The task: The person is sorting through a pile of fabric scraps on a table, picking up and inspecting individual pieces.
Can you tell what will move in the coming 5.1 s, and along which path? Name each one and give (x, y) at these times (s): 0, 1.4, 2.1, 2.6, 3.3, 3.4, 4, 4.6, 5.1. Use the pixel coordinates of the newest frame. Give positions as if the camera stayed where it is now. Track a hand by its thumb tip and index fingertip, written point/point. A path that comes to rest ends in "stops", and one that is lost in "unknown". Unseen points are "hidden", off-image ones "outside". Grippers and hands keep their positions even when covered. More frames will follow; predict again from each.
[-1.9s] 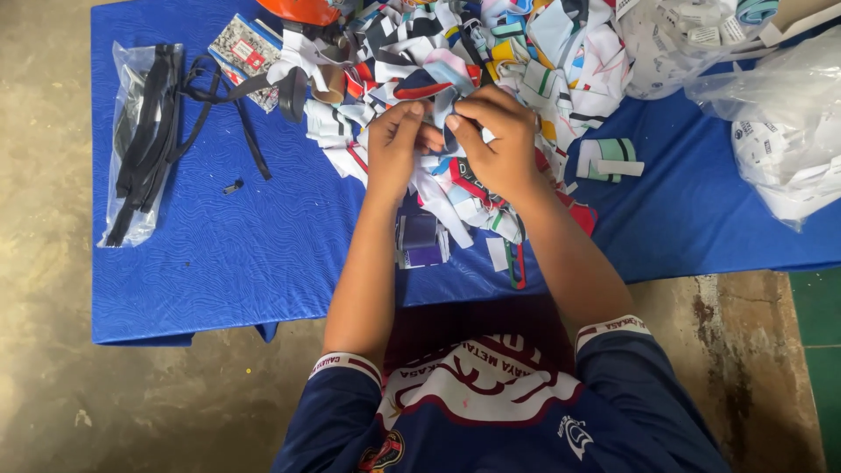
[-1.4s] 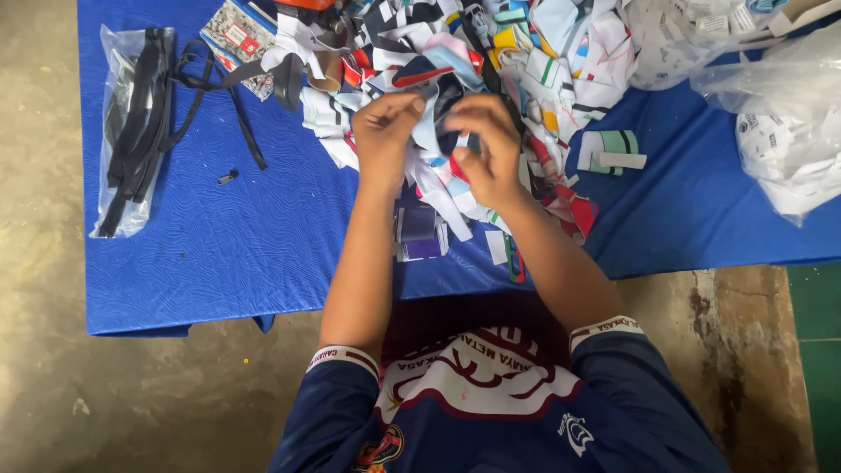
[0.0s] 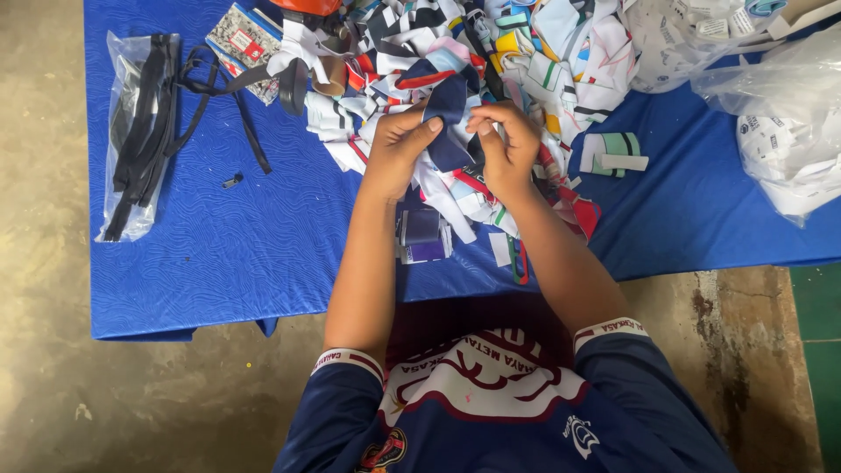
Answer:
navy and light blue fabric strip: (448, 125) (455, 116) (449, 115) (469, 109) (511, 130) (509, 127) (486, 116) (481, 107) (476, 117)
left hand: (446, 120)/(456, 116) (434, 120)/(448, 113) (440, 125)/(446, 122) (458, 141)/(466, 136) (481, 195)/(448, 194) (478, 184)/(444, 183) (434, 111)/(436, 116) (467, 131)/(460, 135) (453, 137)/(446, 147)
right hand: (484, 118)/(471, 111) (466, 120)/(460, 118) (459, 130)/(436, 133) (470, 116)/(453, 104) (534, 80)/(527, 78) (528, 82)/(523, 73) (490, 132)/(482, 75) (481, 130)/(481, 64) (484, 96)/(473, 102)

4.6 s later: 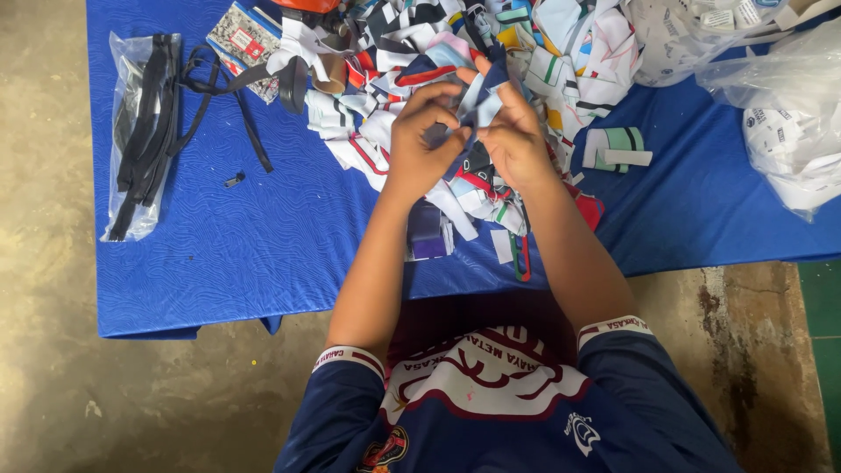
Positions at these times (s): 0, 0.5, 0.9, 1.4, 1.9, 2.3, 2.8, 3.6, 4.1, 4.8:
navy and light blue fabric strip: (478, 105) (474, 116) (487, 98) (489, 130) (465, 185) stops
white fabric strip with black stripe: (448, 124) (448, 124) (448, 124) (448, 124) (452, 116) (450, 117) (442, 169) (476, 189) (439, 149) (496, 125)
left hand: (466, 129)/(459, 133) (452, 136)/(445, 146) (462, 133)/(454, 129) (430, 104)/(431, 103) (438, 130)/(438, 107) (438, 115)/(433, 93) (442, 122)/(444, 104) (420, 111)/(412, 84) (439, 123)/(432, 94) (419, 105)/(422, 102)
right hand: (480, 128)/(480, 62) (483, 94)/(471, 100) (478, 104)/(475, 103) (499, 127)/(472, 121) (458, 115)/(463, 104) (461, 113)/(458, 113) (448, 155)/(447, 163) (479, 172)/(469, 180) (448, 154)/(433, 123) (519, 117)/(541, 70)

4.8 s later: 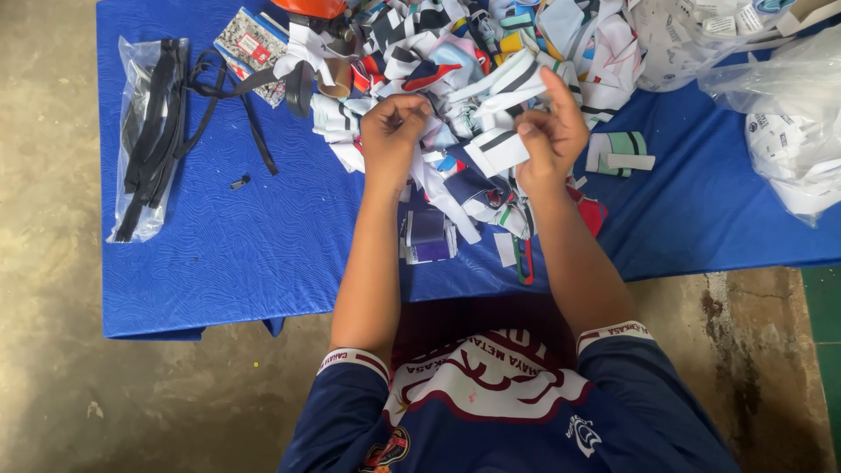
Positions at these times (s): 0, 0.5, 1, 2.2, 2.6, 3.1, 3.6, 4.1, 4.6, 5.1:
white fabric strip with black stripe: (501, 129) (514, 117) (470, 150) (479, 154) (490, 148) (475, 154) (476, 176) (464, 175) (488, 189) (467, 172)
left hand: (425, 108)/(428, 106) (415, 105)/(409, 86) (418, 104)/(461, 94) (482, 206)/(514, 150) (474, 165)/(491, 128) (455, 116)/(464, 95) (411, 101)/(428, 84) (448, 140)/(445, 87) (472, 183)/(501, 149) (448, 151)/(460, 72)
right hand: (524, 120)/(546, 74) (507, 143)/(557, 99) (494, 161)/(468, 136) (491, 143)/(462, 96) (526, 126)/(507, 94) (505, 127)/(502, 105) (485, 162)/(472, 164) (479, 161)/(468, 144) (515, 136)/(490, 97) (492, 114)/(478, 107)

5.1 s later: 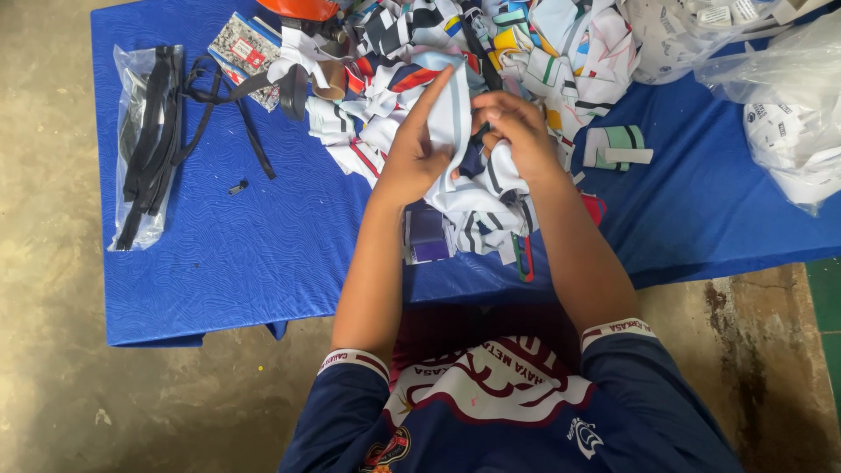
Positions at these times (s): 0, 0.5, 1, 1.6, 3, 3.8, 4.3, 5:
white fabric strip with black stripe: (463, 171) (468, 166) (485, 149) (498, 141) (443, 165) (451, 171) stops
left hand: (443, 150)/(452, 71) (428, 141)/(431, 74) (439, 110)/(442, 99) (488, 188)/(480, 174) (412, 111)/(425, 97) (443, 109)/(446, 100) (451, 116)/(451, 104) (440, 121)/(436, 100)
right hand: (486, 112)/(472, 106) (480, 147)/(484, 148) (512, 115)/(506, 112) (532, 95)/(528, 99) (491, 167)/(477, 161) (463, 135)/(463, 118) (470, 125)/(476, 115) (481, 114)/(481, 119)

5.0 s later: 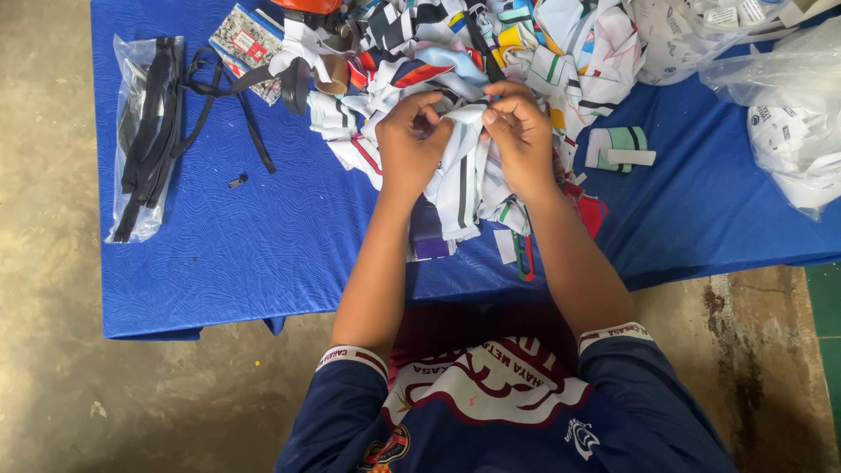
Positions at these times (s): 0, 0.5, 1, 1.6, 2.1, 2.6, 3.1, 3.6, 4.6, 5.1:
white fabric strip with black stripe: (460, 168) (465, 169) (461, 171) (456, 162) (437, 141) (416, 138) (459, 154) (448, 144) (422, 159) (450, 186)
left hand: (444, 120)/(441, 98) (437, 112)/(426, 132) (453, 119)/(468, 136) (450, 109)/(449, 149) (419, 90)/(429, 110) (409, 94)/(419, 98) (457, 146)/(466, 159) (459, 107)/(455, 133) (372, 92)/(380, 72) (467, 147)/(481, 112)
right hand: (486, 113)/(486, 118) (495, 106)/(495, 112) (486, 111)/(489, 116) (461, 139)/(471, 148) (459, 179)/(471, 179) (470, 147)/(469, 147) (455, 162)/(448, 143) (451, 155)/(452, 165) (483, 117)/(493, 92) (451, 149)/(456, 140)

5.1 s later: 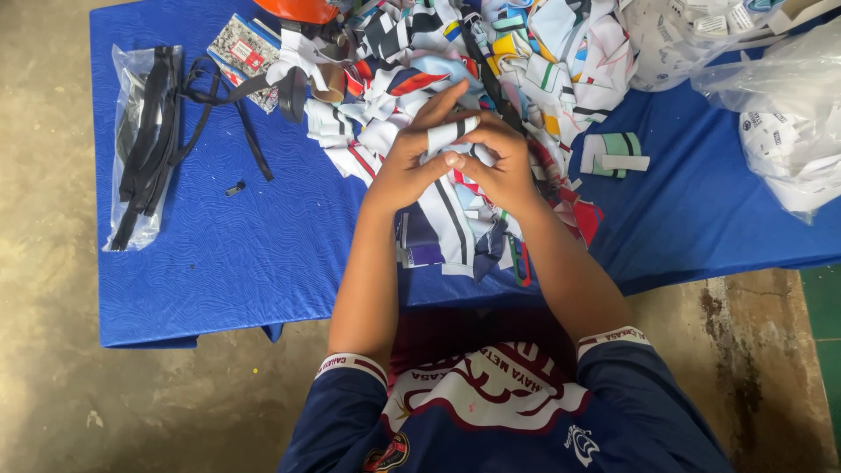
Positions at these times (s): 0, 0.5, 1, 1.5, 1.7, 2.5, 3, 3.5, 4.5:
white fabric strip with black stripe: (447, 191) (449, 194) (447, 194) (444, 177) (436, 179) (435, 178) (421, 158) (431, 157) (522, 160)
left hand: (462, 152)/(476, 118) (471, 160)/(487, 132) (472, 154)/(485, 144) (447, 111)/(453, 138) (418, 97)/(431, 138) (443, 154)/(455, 104) (366, 146)/(391, 62) (376, 92)/(404, 69) (470, 149)/(473, 140)
right hand: (447, 154)/(452, 146) (466, 143)/(475, 134) (463, 163)/(464, 164) (459, 194)/(465, 201) (448, 198)/(460, 204) (440, 174)/(453, 182) (437, 170)/(436, 148) (458, 211)/(467, 217) (543, 135)/(496, 90)

